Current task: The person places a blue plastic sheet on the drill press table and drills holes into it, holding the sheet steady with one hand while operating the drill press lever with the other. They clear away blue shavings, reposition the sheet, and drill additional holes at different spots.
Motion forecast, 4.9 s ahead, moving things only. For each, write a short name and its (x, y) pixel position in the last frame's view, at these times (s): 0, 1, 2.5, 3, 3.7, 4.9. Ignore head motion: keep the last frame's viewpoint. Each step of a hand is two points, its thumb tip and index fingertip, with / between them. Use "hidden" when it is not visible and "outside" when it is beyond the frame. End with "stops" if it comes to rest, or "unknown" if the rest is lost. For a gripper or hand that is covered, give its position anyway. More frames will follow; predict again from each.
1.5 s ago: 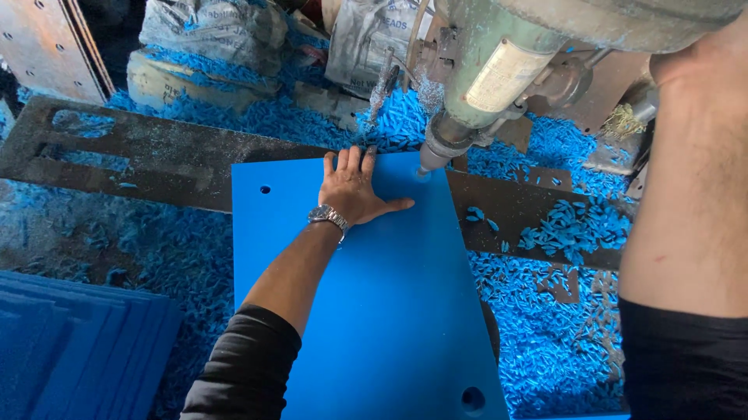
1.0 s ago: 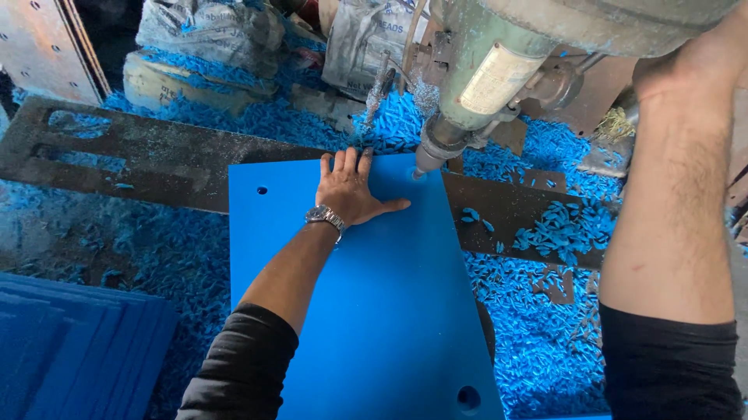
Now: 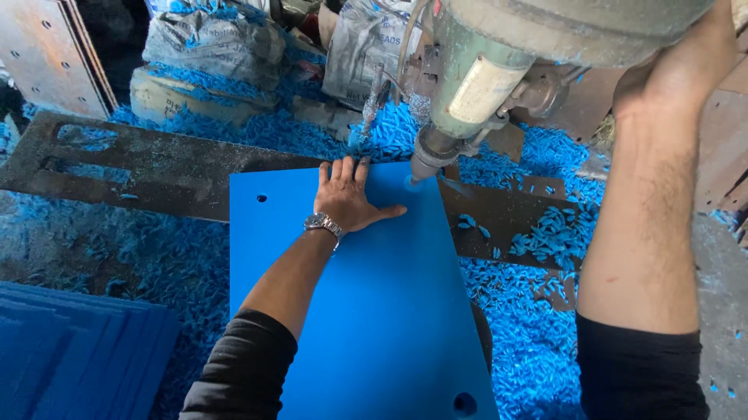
metal drill press feed lever: (575, 73) (576, 73) (578, 74) (581, 74) (596, 68) (602, 72)
right hand: outside outside/(693, 14) (705, 17)/(677, 45) (712, 6)/(687, 42) (705, 25)/(681, 18) (718, 32)/(678, 53)

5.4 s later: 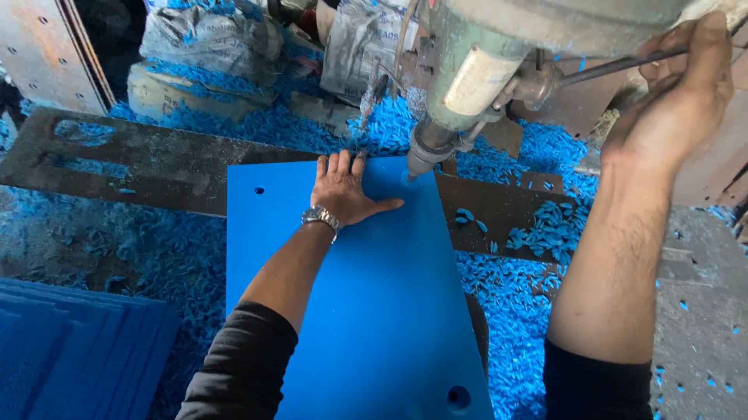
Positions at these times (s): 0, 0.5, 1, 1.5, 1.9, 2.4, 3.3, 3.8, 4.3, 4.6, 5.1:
metal drill press feed lever: (608, 69) (607, 69) (612, 70) (607, 74) (608, 77) (601, 80) (602, 86) (600, 89) (598, 86) (596, 90) (596, 94)
right hand: (715, 33)/(676, 43) (710, 39)/(673, 57) (713, 45)/(674, 55) (709, 52)/(666, 70) (706, 60)/(673, 58) (702, 71)/(658, 89) (695, 82)/(654, 101) (692, 90)/(646, 111) (697, 83)/(656, 99) (699, 86)/(650, 117) (687, 94)/(644, 108)

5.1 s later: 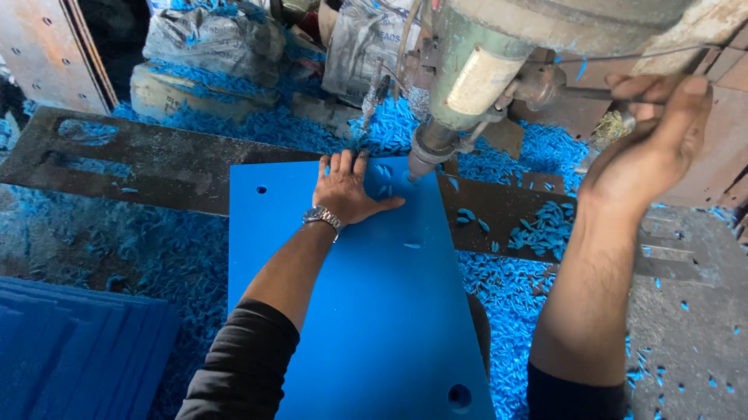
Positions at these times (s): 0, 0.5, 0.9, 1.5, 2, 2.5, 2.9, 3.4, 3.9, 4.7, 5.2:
metal drill press feed lever: (601, 94) (595, 99) (596, 95) (593, 103) (596, 102) (592, 108) (590, 108) (587, 113) (587, 112) (580, 118) (580, 118)
right hand: (692, 95)/(649, 110) (697, 103)/(649, 121) (694, 104)/(646, 128) (682, 123)/(636, 137) (688, 119)/(643, 130) (678, 129)/(632, 138) (677, 132)/(631, 140) (671, 148)/(627, 155) (678, 141)/(638, 141) (671, 147)/(625, 148) (666, 152)/(622, 155)

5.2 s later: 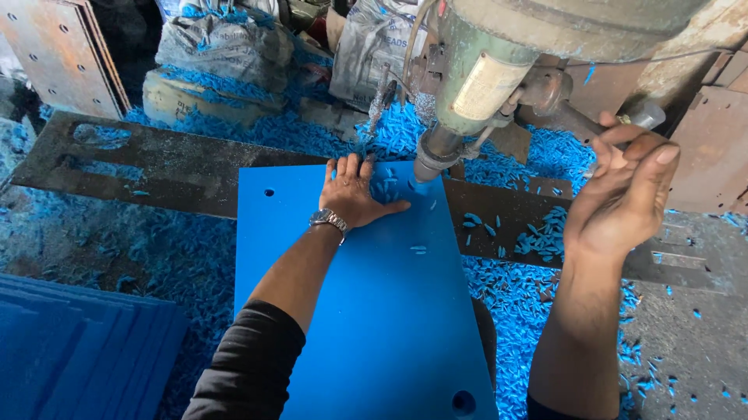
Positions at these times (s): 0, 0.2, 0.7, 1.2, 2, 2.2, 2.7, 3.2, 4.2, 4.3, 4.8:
blue plastic sheet with corner holes: (353, 295) (353, 293) (354, 293) (352, 294) (354, 293) (356, 295) (361, 295) (357, 315) (262, 307) (261, 304) (258, 312)
metal drill press feed lever: (587, 124) (585, 124) (583, 123) (581, 127) (580, 124) (612, 83) (550, 114) (554, 98) stops
left hand: (405, 210)/(366, 154) (406, 209)/(366, 152) (408, 207)/(367, 150) (407, 210)/(369, 153) (408, 207)/(368, 150) (408, 208)/(367, 153) (408, 212)/(374, 155) (469, 253)/(444, 205) outside outside (174, 395)/(169, 401)
right hand: (672, 157)/(628, 159) (671, 163)/(624, 167) (672, 168)/(627, 171) (654, 185)/(621, 187) (637, 179)/(628, 172) (694, 97)/(697, 59) (580, 166)/(528, 179) (553, 329)/(529, 326) (391, 273)/(400, 245) (390, 271)/(398, 250) (386, 265)/(406, 258)

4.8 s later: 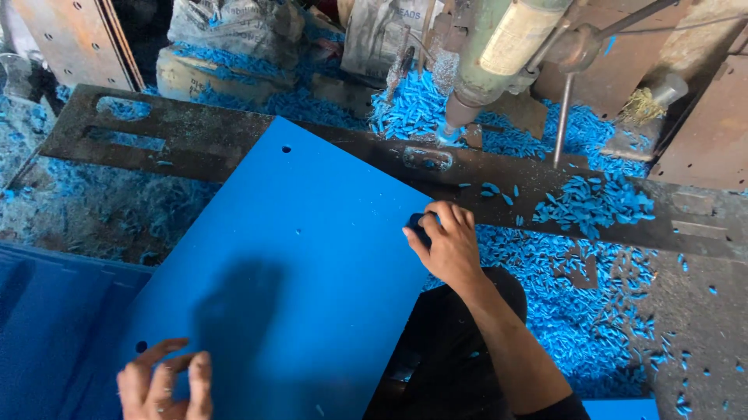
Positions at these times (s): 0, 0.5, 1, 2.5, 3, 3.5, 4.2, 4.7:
blue plastic sheet with corner holes: (280, 280) (283, 283) (298, 289) (362, 265) stops
metal drill press feed lever: (576, 56) (576, 56) (576, 56) (576, 56) (576, 56) (576, 56) (600, 98) (586, 101)
left hand: (205, 355)/(201, 360) (177, 352)/(147, 360) (158, 345)/(117, 331) (429, 189)/(396, 136) (440, 186)/(407, 130) (434, 186)/(401, 132) stops
right hand: (404, 234)/(423, 227) (432, 235)/(438, 231) (446, 344)/(449, 283) (476, 352)/(497, 305) (541, 274)/(562, 234) outside (621, 164)/(637, 150) (579, 184)/(598, 171)

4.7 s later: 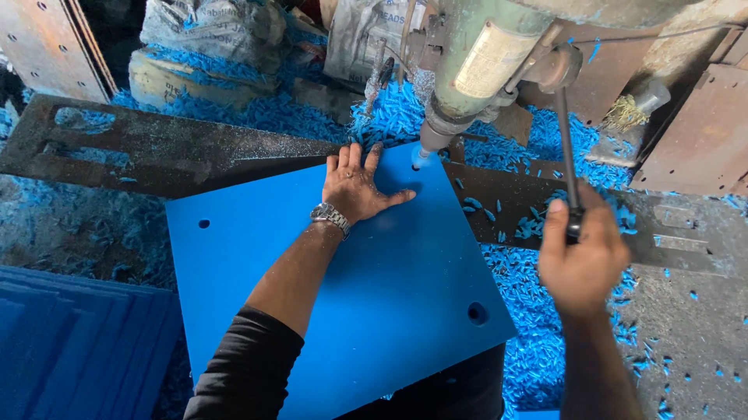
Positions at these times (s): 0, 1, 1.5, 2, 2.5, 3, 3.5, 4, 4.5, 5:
metal drill press feed lever: (563, 117) (577, 54) (581, 51) (585, 47) (590, 44) (590, 39) (587, 43) (585, 42) (586, 44) (593, 49)
right hand: (554, 205)/(573, 191) outside unknown

